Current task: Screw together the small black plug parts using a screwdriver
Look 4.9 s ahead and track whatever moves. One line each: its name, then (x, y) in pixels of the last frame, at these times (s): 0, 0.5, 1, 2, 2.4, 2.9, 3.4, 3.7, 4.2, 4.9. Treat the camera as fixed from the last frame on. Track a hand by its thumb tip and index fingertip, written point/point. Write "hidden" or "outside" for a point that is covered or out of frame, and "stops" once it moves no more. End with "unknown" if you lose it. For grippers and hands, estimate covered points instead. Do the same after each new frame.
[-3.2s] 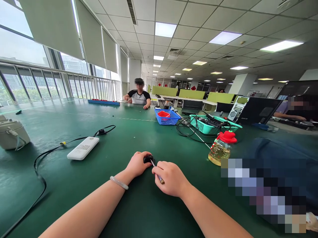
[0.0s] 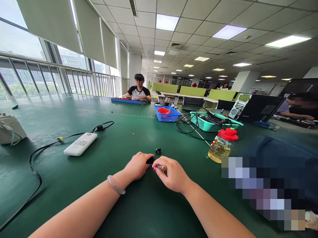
slim tester screwdriver: (158, 167) (159, 164) (162, 159) (169, 151) (169, 152) (174, 152) (174, 154) stops
black plug housing: (150, 161) (150, 161) (153, 160) (151, 161) (147, 157) (152, 164) (138, 169) (98, 165) (77, 161) (78, 159)
left hand: (149, 165)/(154, 156) (148, 165)/(154, 157) (149, 162)/(156, 157) (154, 164)/(156, 156) (146, 158)/(150, 154) (157, 167)/(157, 163) (142, 174)/(144, 172) (100, 168)/(104, 165) (81, 162)/(84, 158) (74, 155)/(84, 148)
right hand: (156, 168)/(153, 169) (156, 164)/(154, 166) (159, 158)/(157, 162) (167, 151)/(166, 152) (168, 150)/(166, 153) (177, 145)/(175, 151) (176, 147)/(174, 152) stops

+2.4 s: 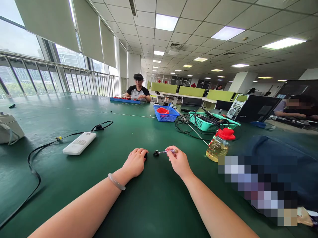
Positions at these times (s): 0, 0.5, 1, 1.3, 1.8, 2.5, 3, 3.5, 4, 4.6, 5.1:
black plug housing: (146, 156) (151, 163) (137, 168) (97, 165) (76, 160) (77, 158) (78, 160) (74, 160) (72, 159) (74, 158) (75, 159)
left hand: (145, 158)/(149, 153) (156, 166)/(156, 162) (141, 173)/(143, 171) (99, 167)/(103, 165) (80, 162)/(83, 157) (73, 154)/(83, 148) (76, 157)/(81, 152) (63, 165)/(64, 155) (73, 160)/(77, 146) (75, 158)/(80, 149) (77, 162)/(82, 150)
right hand: (167, 149)/(165, 153) (176, 144)/(173, 150) (175, 146)/(173, 151) stops

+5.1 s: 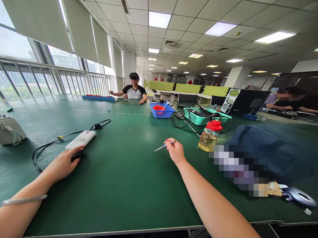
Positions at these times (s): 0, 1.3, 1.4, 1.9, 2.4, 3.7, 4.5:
slim tester screwdriver: (165, 145) (161, 149) (160, 151) (157, 155) (155, 157) (166, 145) (161, 152)
black plug housing: (77, 155) (149, 153) stops
left hand: (80, 157)/(83, 147) (150, 157)/(152, 145) (150, 157)/(152, 147) (149, 156)/(151, 147) (149, 155)/(151, 149) (149, 157)/(151, 147) (149, 158)/(152, 149)
right hand: (166, 139)/(164, 144) (161, 147)/(159, 150) (159, 150)/(157, 152) (156, 155)/(151, 156) (154, 157)/(152, 160) (167, 140)/(165, 146) (159, 150)/(159, 155)

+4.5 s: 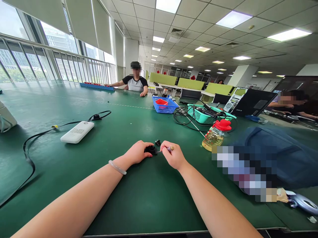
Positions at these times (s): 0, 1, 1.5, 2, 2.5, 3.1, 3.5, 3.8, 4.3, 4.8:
slim tester screwdriver: (165, 149) (165, 147) (170, 140) (170, 142) (173, 143) stops
black plug housing: (151, 150) (151, 148) (151, 150) (151, 151) (154, 152) (118, 155) (68, 144) (59, 155) (59, 155) hidden
left hand: (151, 155)/(154, 145) (153, 152)/(155, 143) (145, 145)/(148, 141) (156, 154)/(157, 145) (157, 155)/(159, 145) (120, 156)/(122, 153) (72, 145)/(70, 140) (61, 142)/(58, 140) (51, 144)/(55, 140) (65, 150)/(64, 147)
right hand: (164, 147)/(163, 153) (161, 145)/(160, 149) (169, 139)/(167, 140) (171, 138)/(168, 142) (174, 137)/(171, 143) stops

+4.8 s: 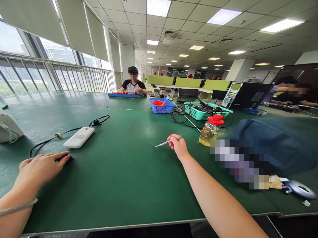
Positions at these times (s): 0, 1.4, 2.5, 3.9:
slim tester screwdriver: (168, 141) (167, 143) (167, 143) (156, 149)
black plug housing: hidden (66, 159) (64, 160) (145, 149)
left hand: (69, 156)/(67, 153) (65, 153)/(70, 146) (68, 161)/(71, 155) (144, 153)/(148, 143)
right hand: (169, 136)/(168, 141) (169, 137)/(167, 142) (168, 137)/(167, 142) (154, 145)/(155, 154)

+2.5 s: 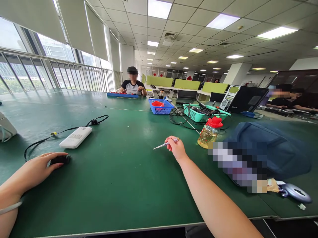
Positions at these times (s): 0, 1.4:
slim tester screwdriver: (166, 144) (155, 150)
black plug housing: (60, 160) (143, 150)
left hand: (64, 161)/(67, 155) (143, 154)/(147, 143)
right hand: (167, 138)/(166, 143) (153, 146)/(153, 155)

